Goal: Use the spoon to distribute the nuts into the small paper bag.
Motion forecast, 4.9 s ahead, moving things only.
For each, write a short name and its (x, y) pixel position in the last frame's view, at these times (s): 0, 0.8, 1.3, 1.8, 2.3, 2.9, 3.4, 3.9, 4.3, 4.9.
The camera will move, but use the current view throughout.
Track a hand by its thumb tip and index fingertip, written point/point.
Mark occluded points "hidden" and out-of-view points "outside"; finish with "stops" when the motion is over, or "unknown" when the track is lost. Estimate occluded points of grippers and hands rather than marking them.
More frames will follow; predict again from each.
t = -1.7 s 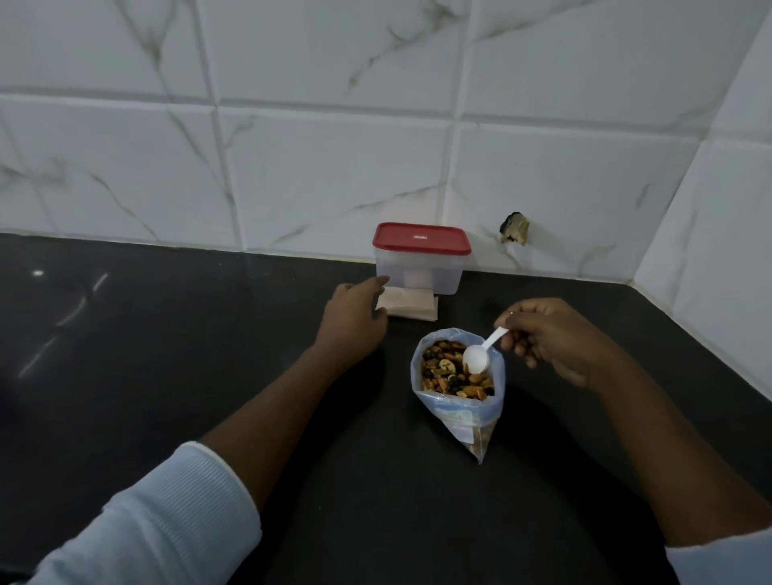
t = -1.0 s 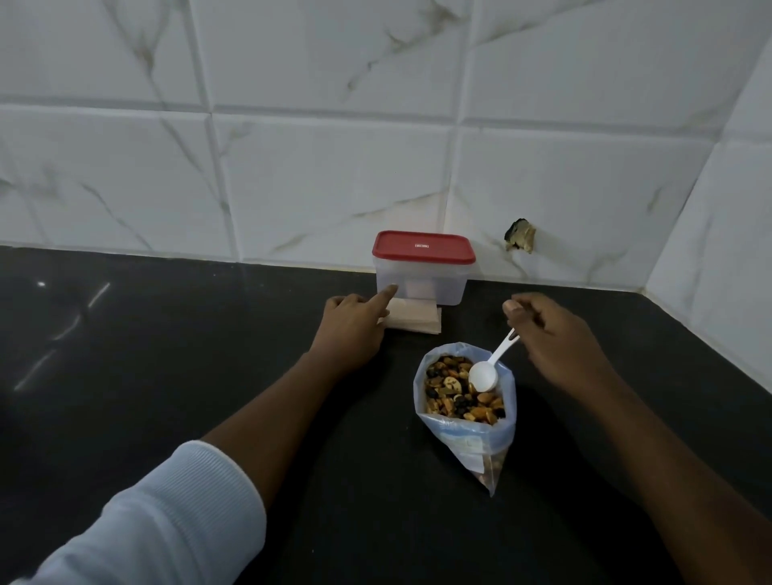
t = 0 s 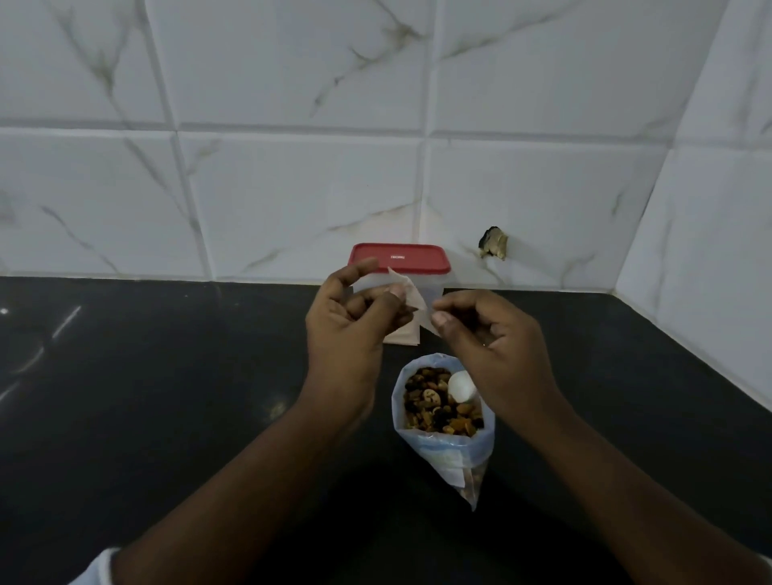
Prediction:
small translucent paper bag: (414, 300) (427, 325) (437, 332) (431, 323) (423, 316) (435, 300) (433, 304) (424, 302) (410, 338) (408, 341)
left hand: (398, 293)/(381, 264) (427, 318)/(407, 278) (419, 326)/(412, 287) (430, 321)/(429, 285) (387, 304)/(376, 285) (388, 317)/(379, 287) (389, 310)/(382, 291) (375, 292)/(362, 269) (415, 356)/(423, 303) (414, 356)/(411, 319)
right hand: (442, 319)/(437, 302) (442, 324)/(434, 300) (464, 323)/(448, 319) (446, 326)/(440, 314) (468, 316)/(457, 309) (478, 306)/(472, 292) (475, 306)/(468, 296) (463, 311)/(459, 295) (434, 340)/(420, 325) (435, 348)/(425, 327)

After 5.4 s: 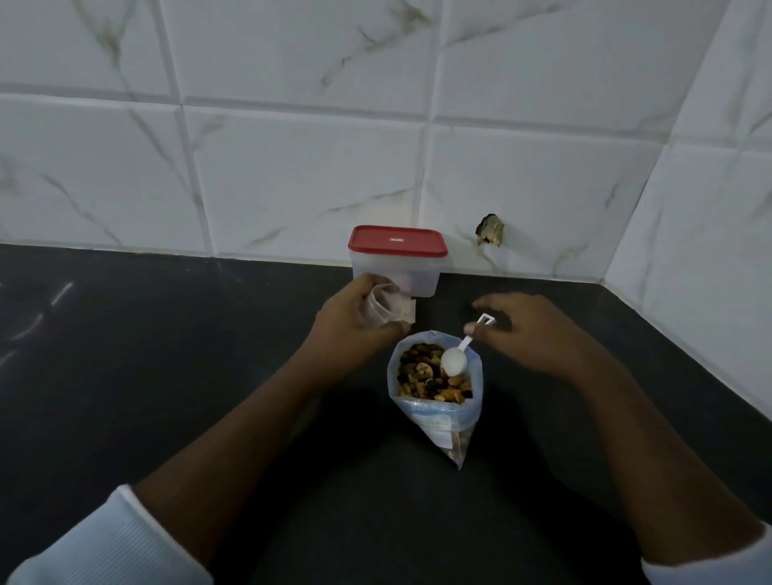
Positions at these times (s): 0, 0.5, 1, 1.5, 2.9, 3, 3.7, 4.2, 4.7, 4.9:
white plastic measuring spoon: (461, 351) (459, 350) (427, 345) (443, 345) (392, 327) (395, 318) (441, 339) (432, 336) (435, 342) (440, 347)
small translucent paper bag: (385, 308) (385, 335) (373, 320) (381, 324) (382, 334) (382, 335) (369, 326) (377, 330) stops
left hand: (409, 326)/(398, 290) (403, 348)/(396, 325) (389, 337)/(384, 316) (401, 335)/(395, 316) (412, 346)/(396, 319) (409, 346)/(396, 316) (392, 337)/(385, 315) (398, 342)/(391, 317) stops
right hand: (470, 325)/(471, 308) (470, 338)/(463, 335) (446, 352)/(434, 351) (464, 335)/(458, 333) (435, 340)/(416, 332) (440, 333)/(425, 324) (471, 329)/(452, 335) (460, 334)/(439, 339) (460, 341)/(441, 349) (464, 332)/(446, 343)

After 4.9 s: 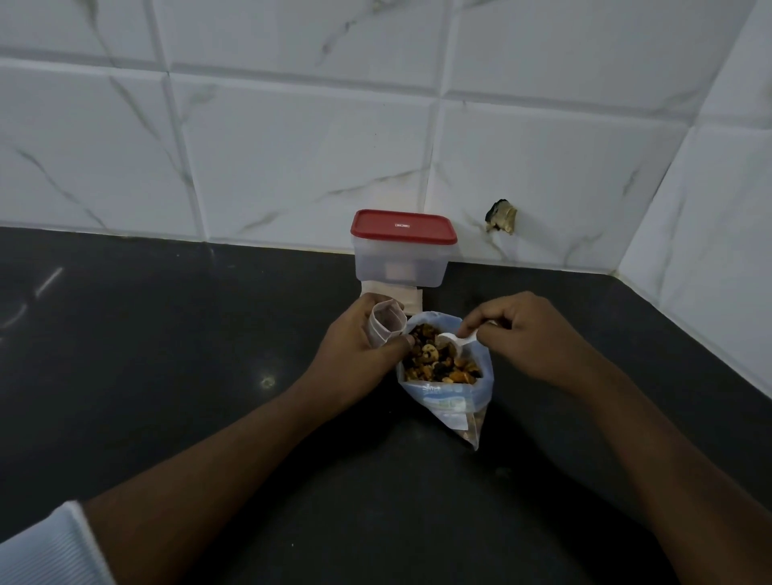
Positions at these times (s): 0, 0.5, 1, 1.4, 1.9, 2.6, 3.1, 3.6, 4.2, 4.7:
white plastic measuring spoon: (456, 343) (467, 328) (405, 324) (447, 314) (444, 333) (463, 342) (449, 309) (454, 322) (442, 329) (433, 338)
right hand: (479, 326)/(459, 337) (501, 322)/(483, 320) (452, 329)/(430, 318) (483, 309)/(463, 306) (477, 325)/(457, 330) (491, 325)/(476, 328) (484, 311)/(469, 303) (484, 313)/(467, 316) (468, 333)/(448, 335) (457, 339)/(439, 344)

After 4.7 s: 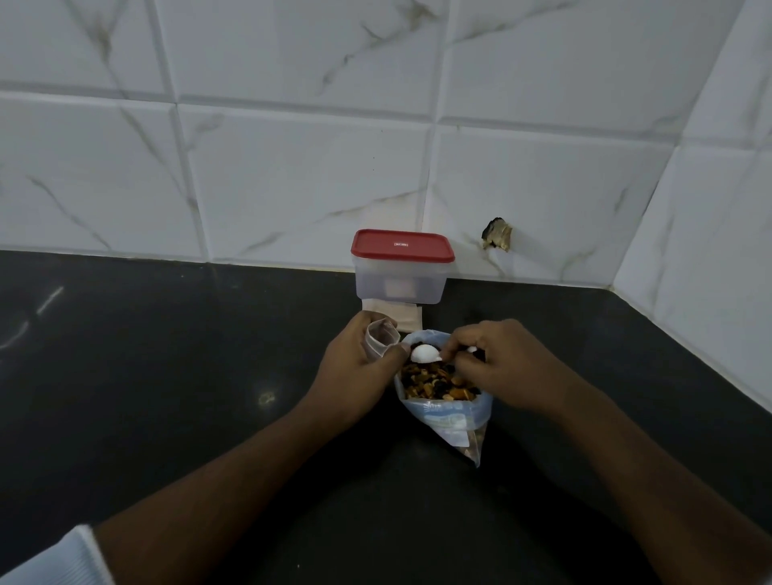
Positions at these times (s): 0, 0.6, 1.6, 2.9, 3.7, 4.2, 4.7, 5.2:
white plastic measuring spoon: (433, 356) (462, 363) (451, 330) (440, 353) (460, 355) (434, 334) (404, 345) (452, 355)
small translucent paper bag: (381, 339) (385, 341) (387, 345) (387, 346) (388, 346) (390, 347) (388, 356) (385, 344)
left hand: (404, 342)/(397, 328) (406, 345)/(399, 326) (412, 353)/(404, 326) (410, 351)/(402, 328) (411, 352)/(405, 327) (412, 356)/(406, 326) (410, 359)/(405, 333) (403, 352)/(399, 329)
right hand: (456, 356)/(439, 362) (470, 349)/(459, 358) (482, 331)/(470, 324) (461, 356)/(442, 353) (481, 345)/(467, 349) (468, 332)/(452, 331) (443, 352)/(418, 335) (466, 353)/(450, 354)

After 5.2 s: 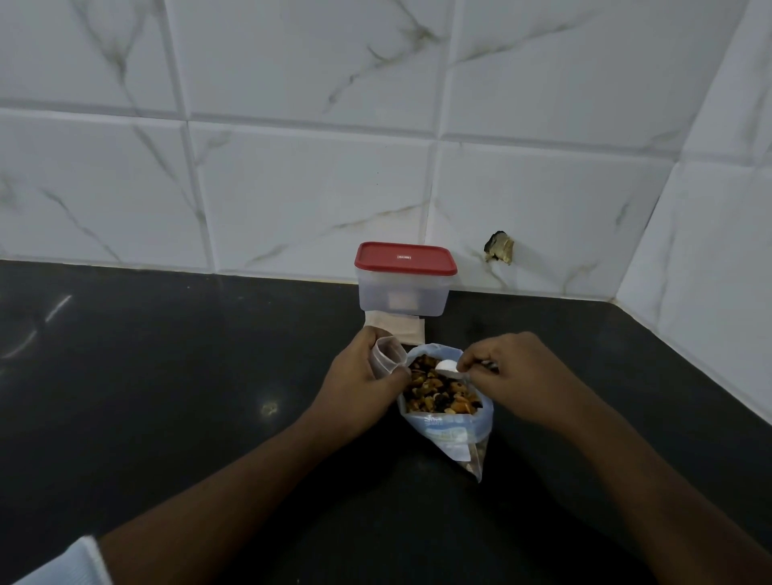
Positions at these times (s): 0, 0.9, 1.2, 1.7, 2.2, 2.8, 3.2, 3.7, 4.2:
white plastic measuring spoon: (454, 368) (444, 373) (451, 372) (443, 342) (444, 338) (428, 369) (439, 364) (450, 356) (446, 358)
right hand: (468, 366)/(452, 367) (464, 366)/(443, 370) (476, 363)/(461, 366) (477, 346)/(460, 342) (476, 340)/(454, 337) (453, 375)/(429, 371) (458, 365)/(437, 366) (468, 357)/(448, 355) (462, 365)/(443, 364)

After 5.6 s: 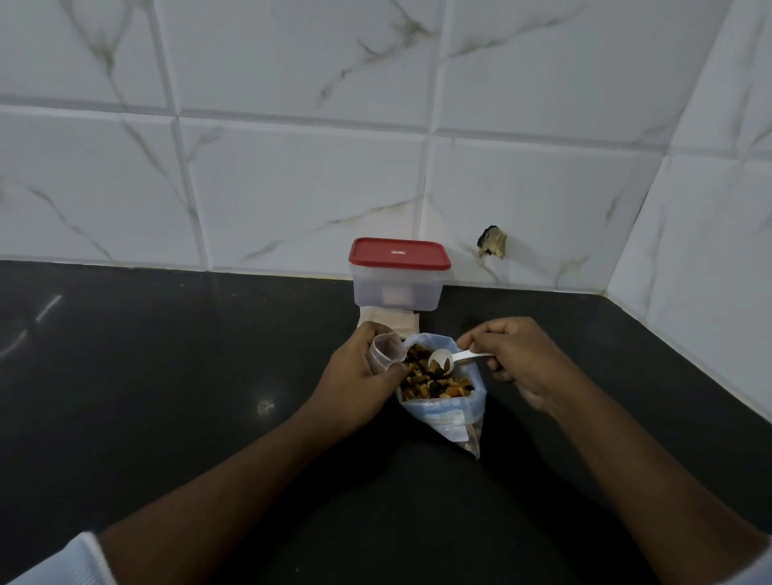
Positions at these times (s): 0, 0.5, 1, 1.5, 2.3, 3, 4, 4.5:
white plastic measuring spoon: (452, 358) (433, 333) (439, 333) (441, 358) (444, 342) (446, 359) stops
right hand: (474, 342)/(460, 349) (465, 334)/(449, 330) (469, 334)/(447, 332) (460, 353)/(442, 355) (474, 339)/(456, 339) (464, 352)/(444, 353) (460, 346)/(442, 352) (467, 349)/(452, 356)

